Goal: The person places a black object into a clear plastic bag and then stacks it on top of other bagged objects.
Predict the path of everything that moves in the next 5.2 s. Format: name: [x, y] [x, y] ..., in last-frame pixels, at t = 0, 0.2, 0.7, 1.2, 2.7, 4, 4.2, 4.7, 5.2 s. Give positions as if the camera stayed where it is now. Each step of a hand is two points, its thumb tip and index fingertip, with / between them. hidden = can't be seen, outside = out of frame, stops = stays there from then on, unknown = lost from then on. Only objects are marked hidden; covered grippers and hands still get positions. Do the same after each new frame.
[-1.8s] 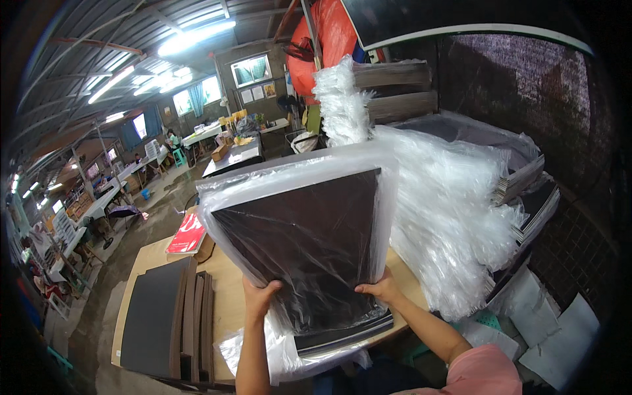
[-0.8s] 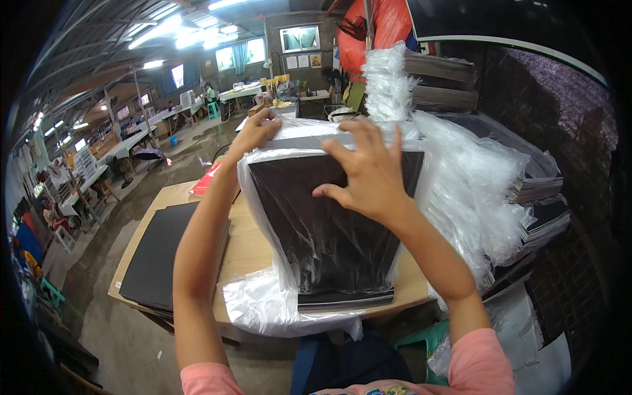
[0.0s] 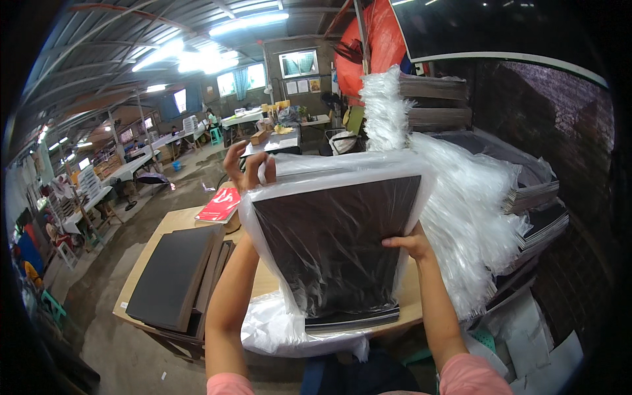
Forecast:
stack of bagged black boards: [341, 242] [339, 246] [338, 249] [344, 234] [516, 151] hidden hidden hidden hidden
stack of black boards: [176, 275] [176, 275] [176, 275] [176, 275] [176, 275] [176, 275] [169, 281] [167, 267] [274, 304]
left hand: [272, 159]/[266, 156] [277, 195]/[265, 190] [302, 270]/[298, 253] [309, 244]/[298, 227] [460, 103]/[440, 119] [268, 317]/[237, 305] [157, 327]/[172, 332] [161, 285]/[164, 284] [254, 362]/[247, 341]
right hand: [385, 245]/[394, 206] [384, 247]/[394, 208] [387, 251]/[394, 214] [378, 257]/[395, 228] [545, 129]/[542, 137] [532, 179]/[537, 169] [459, 293]/[467, 272] [176, 260]/[183, 271] [346, 354]/[339, 311]

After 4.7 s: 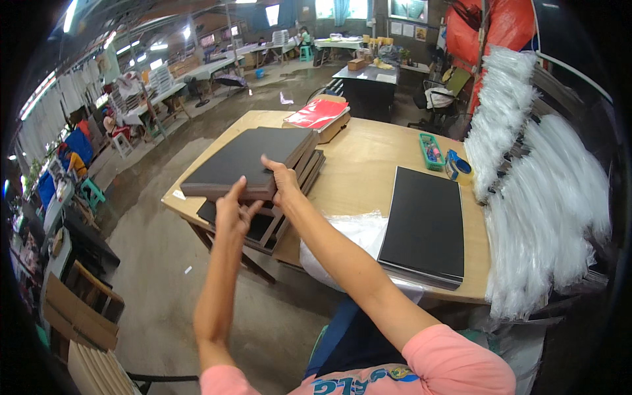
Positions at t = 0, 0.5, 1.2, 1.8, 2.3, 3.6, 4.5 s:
stack of black boards: [249, 161] [367, 229] [418, 279] stops
clear plastic bag: hidden hidden hidden [334, 234] [352, 243] [332, 268] [340, 257]
left hand: [241, 179]/[241, 179] [317, 286]/[314, 260] [350, 291]/[341, 274] [310, 242]/[300, 240] [327, 206]/[335, 219] [323, 219]/[323, 214] [343, 216]/[334, 187]
right hand: [266, 155]/[265, 170] [416, 304]/[422, 257] [422, 325]/[440, 309] [327, 268]/[333, 255] [324, 212]/[325, 225] [388, 212]/[390, 209] [353, 205]/[353, 200]

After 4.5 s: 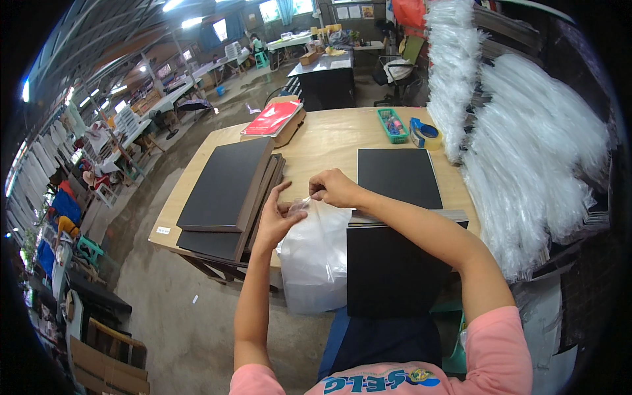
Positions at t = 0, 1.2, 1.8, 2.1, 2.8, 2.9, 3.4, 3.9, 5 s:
clear plastic bag: [314, 255] [310, 266] [309, 261] [312, 258] [278, 328] [326, 364] [383, 339] [418, 268] [391, 292]
left hand: [306, 214]/[291, 185] [298, 218]/[274, 190] [296, 202]/[279, 185] [305, 207]/[294, 199] [252, 303]/[277, 287] [291, 327]/[311, 314] [276, 272]/[308, 289] [356, 247]/[358, 226] [323, 274]/[337, 254]
right hand: [316, 199]/[315, 194] [313, 218]/[311, 210] [313, 204]/[312, 201] [322, 188]/[321, 186] [415, 330]/[400, 334] [430, 307]/[417, 312] [445, 303]/[426, 315] [477, 241]/[474, 242] [472, 255]/[467, 232]

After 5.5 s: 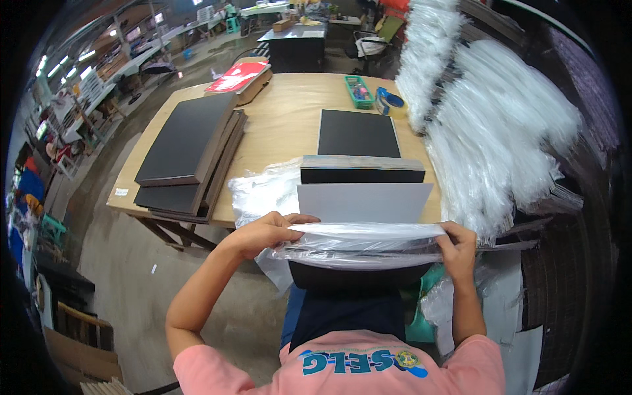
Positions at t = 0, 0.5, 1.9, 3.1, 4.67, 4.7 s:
clear plastic bag: [365, 245] [357, 293] [354, 314] stops
black board with white back: [360, 269] [355, 294] [354, 312] stops
clear plastic bag: hidden hidden [275, 209] [263, 269] [365, 229] [365, 231]
left hand: [300, 236]/[299, 248] [303, 280]/[302, 286] [252, 188]/[242, 177] [205, 249]/[227, 254] [290, 229]/[298, 224] [291, 234]/[296, 232]
right hand: [440, 237]/[435, 222] [415, 286]/[415, 292] [271, 178]/[267, 168] [335, 282]/[328, 282] [440, 212]/[438, 205] [439, 218]/[436, 212]

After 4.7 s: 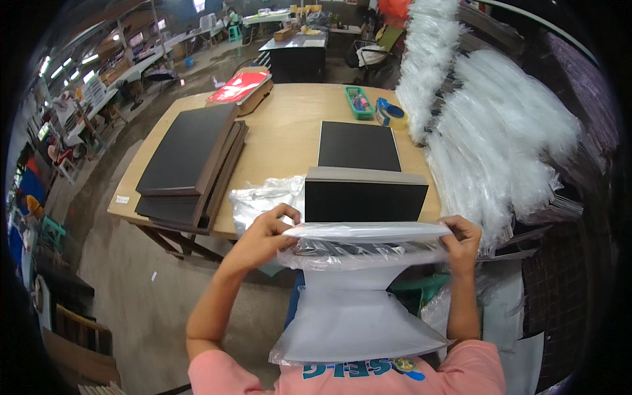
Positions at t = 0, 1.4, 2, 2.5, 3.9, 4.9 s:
clear plastic bag: [365, 245] [356, 326] stops
black board with white back: [355, 265] [357, 327] stops
clear plastic bag: hidden [271, 216] [271, 206] [268, 208] [252, 268] [364, 272]
left hand: [291, 247]/[297, 245] [243, 169]/[240, 170] [265, 165]/[255, 150] [258, 167]/[254, 158] [193, 251]/[213, 268] [286, 250]/[289, 243]
right hand: [440, 231]/[437, 225] [332, 228]/[337, 215] [272, 168]/[274, 162] [266, 176]/[265, 165] [342, 298]/[332, 300] [448, 286]/[439, 269]

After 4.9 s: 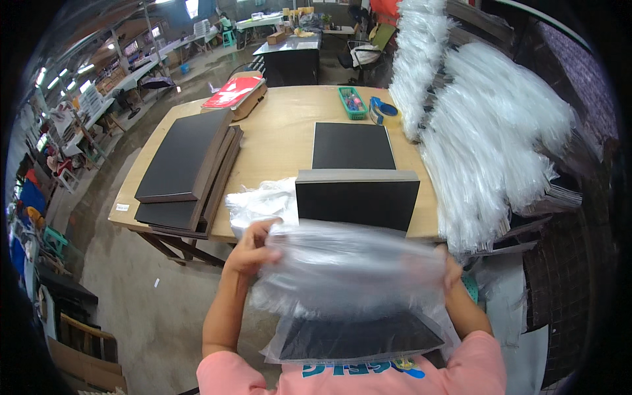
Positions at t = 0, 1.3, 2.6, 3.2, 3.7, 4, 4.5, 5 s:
clear plastic bag: [354, 269] [356, 278] [347, 326] stops
black board with white back: hidden [347, 272] [344, 324] stops
clear plastic bag: hidden hidden [270, 225] [273, 225] [253, 287] [339, 274] [350, 269] [357, 242]
left hand: [279, 250]/[282, 243] [293, 266]/[298, 272] [258, 184]/[246, 182] [240, 181]/[249, 196] [206, 271]/[234, 261] [269, 282]/[292, 280] [254, 235]/[285, 244] [295, 236]/[299, 230]
right hand: [443, 281]/[433, 264] [422, 265]/[416, 268] [268, 195]/[260, 183] [260, 189]/[257, 182] [312, 292]/[310, 296] [402, 273]/[386, 274] [438, 267]/[427, 271] [438, 217]/[432, 214]

